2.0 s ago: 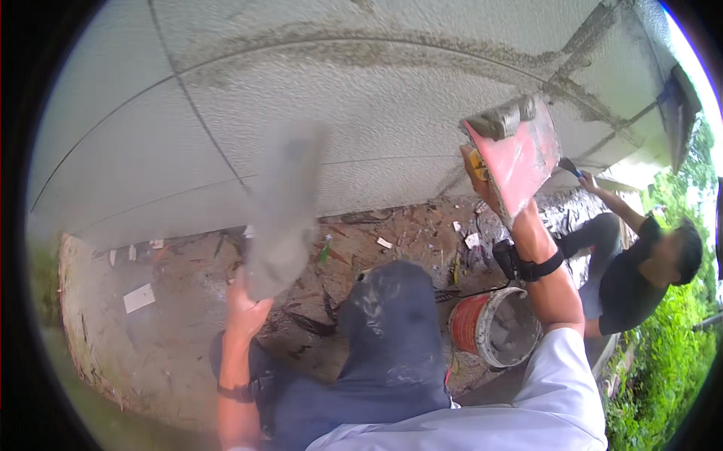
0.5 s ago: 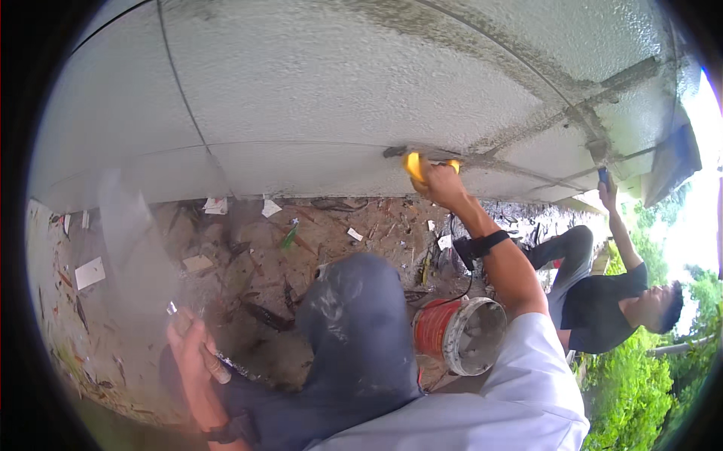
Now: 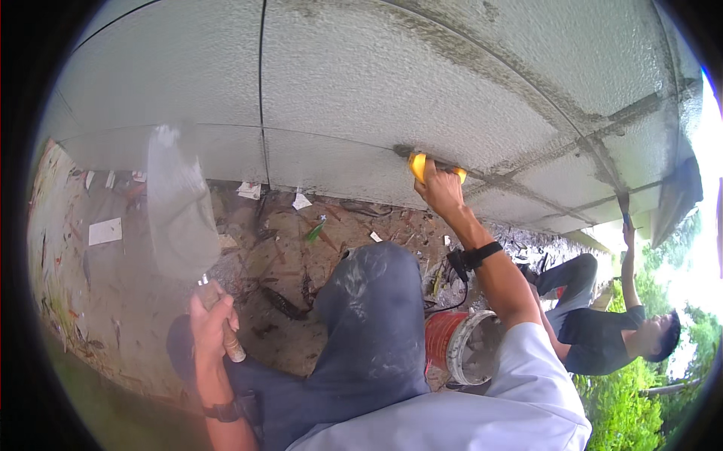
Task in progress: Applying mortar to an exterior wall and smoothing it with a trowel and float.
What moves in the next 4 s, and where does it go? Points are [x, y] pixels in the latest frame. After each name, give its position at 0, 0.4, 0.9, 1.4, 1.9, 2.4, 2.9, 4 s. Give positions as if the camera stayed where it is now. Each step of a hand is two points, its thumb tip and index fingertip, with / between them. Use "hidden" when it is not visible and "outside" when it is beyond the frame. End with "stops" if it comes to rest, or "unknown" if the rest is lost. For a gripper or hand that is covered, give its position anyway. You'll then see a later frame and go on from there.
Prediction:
steel trowel with wooden handle: [190, 248] [188, 253] [210, 240] [223, 197] [258, 267] [103, 240] [113, 259] [112, 251]
red grout float with yellow handle: [434, 165] [405, 155] [320, 132] [294, 246] [315, 293] [367, 106] [341, 152] [375, 174]
left hand: [227, 297]/[217, 290] [224, 306]/[215, 297] [235, 303]/[228, 293] [214, 292]/[194, 262] [187, 316]/[166, 298] [120, 293]/[106, 281] [151, 281]/[148, 279] [151, 281]/[146, 276]
right hand: [417, 181]/[429, 167] [384, 170]/[398, 153] [313, 182]/[314, 145] [297, 264]/[270, 250] [307, 324]/[273, 288] [288, 144]/[261, 101] [320, 171]/[332, 155] [361, 192]/[365, 159]

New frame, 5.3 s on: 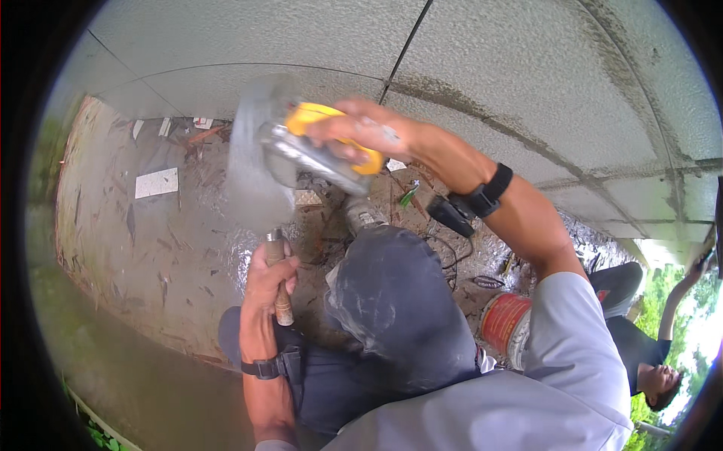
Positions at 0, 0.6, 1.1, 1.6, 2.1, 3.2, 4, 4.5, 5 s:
steel trowel with wooden handle: [264, 203] [192, 214] [167, 244] [185, 265] [194, 257] [190, 165] [210, 227] [420, 190] [441, 159]
red grout float with yellow handle: [322, 149] [261, 200] [231, 235] [237, 250] [241, 247] [199, 257] [195, 277] [171, 274] [178, 282]
left hand: [297, 261]/[287, 253] [253, 235]/[239, 217] [220, 252]/[208, 236] [225, 273]/[214, 257] [237, 270]/[220, 253] [184, 249]/[174, 237] [171, 245]/[171, 213] [168, 249]/[176, 230] [160, 261]/[180, 245]
right hand: [312, 136]/[321, 150] [244, 219]/[254, 206] [366, 169]/[372, 162] [394, 154]/[399, 160] [393, 162]/[400, 166] [271, 219]/[253, 188] [294, 217]/[276, 199] [477, 229]/[475, 210] [485, 194]/[484, 184]

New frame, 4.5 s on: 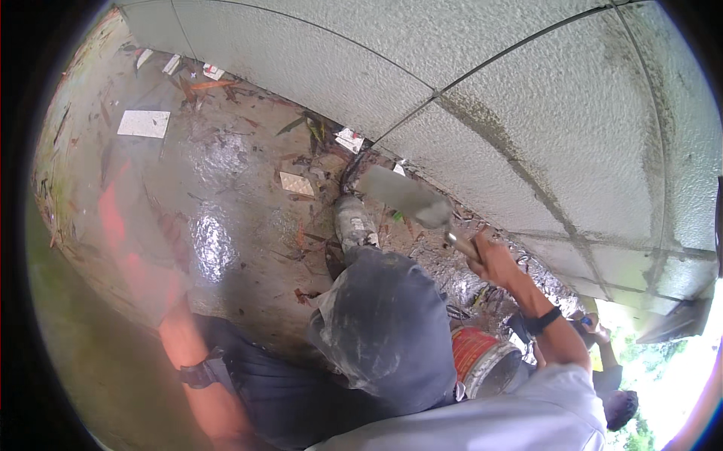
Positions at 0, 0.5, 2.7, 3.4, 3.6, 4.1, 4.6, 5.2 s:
steel trowel with wooden handle: [424, 207] [450, 182] [429, 154] [410, 148] [413, 133] [413, 153] [420, 181] [404, 169]
red grout float with yellow handle: [138, 237] [144, 249] [134, 271] [135, 277] [131, 279] [154, 267] stops
left hand: [142, 205]/[157, 183] [128, 216]/[157, 202] [111, 257]/[139, 227] [111, 264]/[135, 232] [109, 263]/[130, 246] [143, 248]/[160, 240] [143, 249]/[160, 239] [135, 248]/[161, 235]
right hand: [471, 261]/[473, 242] [484, 228]/[486, 219] [474, 201]/[473, 192] [456, 192]/[456, 180] [451, 195]/[455, 182] [434, 200]/[442, 190] [436, 236]/[443, 225] [431, 222]/[434, 205]

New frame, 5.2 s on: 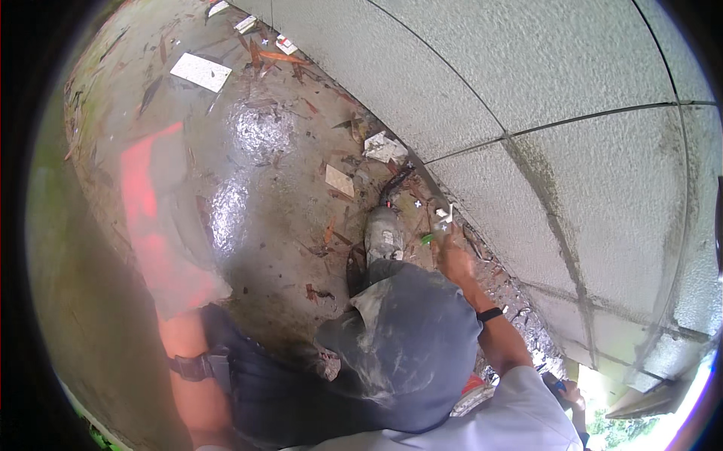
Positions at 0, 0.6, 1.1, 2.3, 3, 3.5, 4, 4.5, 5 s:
steel trowel with wooden handle: [436, 196] [385, 174] [309, 62] [308, 75] [311, 66] [306, 69] [278, 58] [246, 41] [215, 62]
red grout float with yellow handle: [169, 221] [169, 220] [143, 246] [129, 281] [134, 272] [136, 266] [111, 260] hidden hidden
stack of small white tile pieces: [384, 148] [309, 179] [277, 185] stops
white tile shim with red marks: [286, 45] [286, 45] [286, 45] [286, 45] [276, 41] [272, 30] [217, 32] [217, 32] [180, 58]
left hand: [158, 195]/[190, 190] [136, 228]/[157, 208] [117, 208]/[133, 201] [114, 279]/[126, 258] [126, 280]/[137, 252] [123, 264]/[137, 243] [106, 265]/[115, 238] unknown
right hand: [449, 253]/[455, 237] [420, 243]/[426, 219] [320, 110]/[328, 95] [325, 119]/[331, 101] [326, 131]/[333, 108] [321, 115]/[307, 87] [298, 95]/[305, 80] [265, 65]/[261, 52] [254, 86]/[248, 72]

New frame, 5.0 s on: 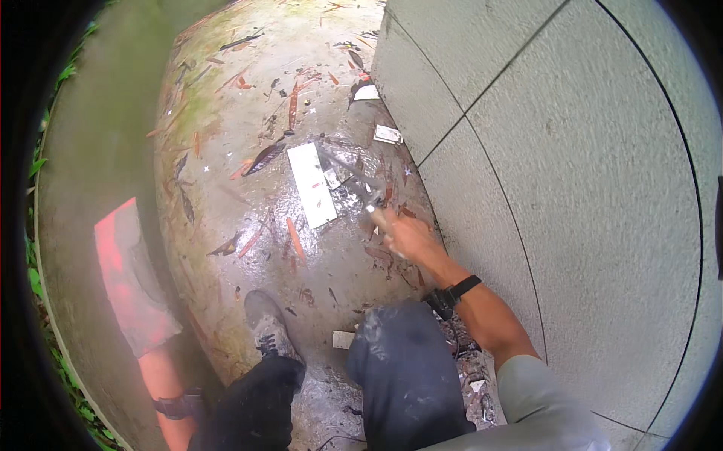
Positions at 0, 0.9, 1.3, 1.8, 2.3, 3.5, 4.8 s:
steel trowel with wooden handle: [361, 183] [390, 139] [357, 134] [382, 109] [425, 196] [425, 306] [440, 379]
red grout float with yellow handle: [133, 280] [139, 306] [140, 301] [153, 284] [155, 282] [304, 25] [347, 165]
left hand: [144, 223]/[157, 200] [130, 291]/[141, 281] [139, 285]/[153, 276] [142, 275]/[155, 262] [147, 274]/[161, 258] [337, 15]/[351, 15] [394, 167]/[395, 177]
right hand: [391, 237]/[390, 216] [387, 178]/[393, 160] [365, 194]/[372, 174] [367, 154]/[376, 146] [417, 239]/[427, 220] [441, 361]/[454, 345] [418, 429]/[432, 406]

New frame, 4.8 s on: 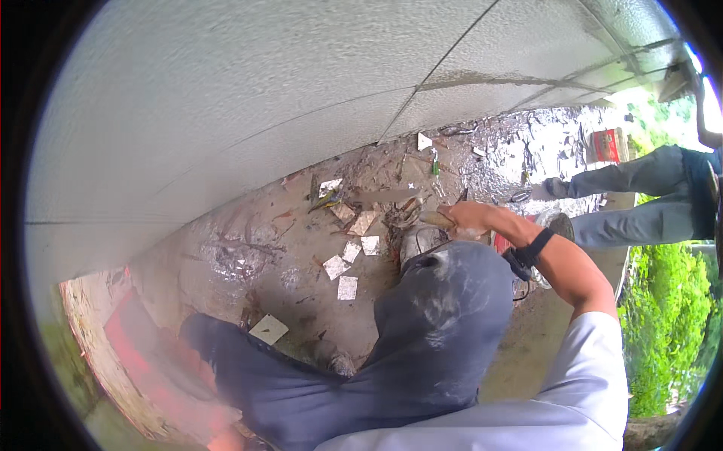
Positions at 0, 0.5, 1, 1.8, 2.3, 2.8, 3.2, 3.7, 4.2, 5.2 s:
steel trowel with wooden handle: [398, 198] [438, 187] [509, 218] [645, 297] [610, 302] [626, 294] [642, 297] [627, 285] [582, 272] [624, 302]
red grout float with yellow handle: [164, 372] [194, 340] [234, 270] hidden hidden [710, 260] hidden hidden hidden hidden
left hand: [155, 340]/[164, 327] [192, 320]/[209, 312] [261, 182]/[290, 172] unknown
right hand: [453, 228]/[429, 209] [474, 218]/[460, 202] [500, 231]/[491, 220] [637, 381]/[632, 374] [616, 339]/[610, 338] [633, 325]/[625, 320] [645, 331]/[636, 326] [632, 322]/[623, 318] [578, 372]/[578, 361] [627, 332]/[624, 323]

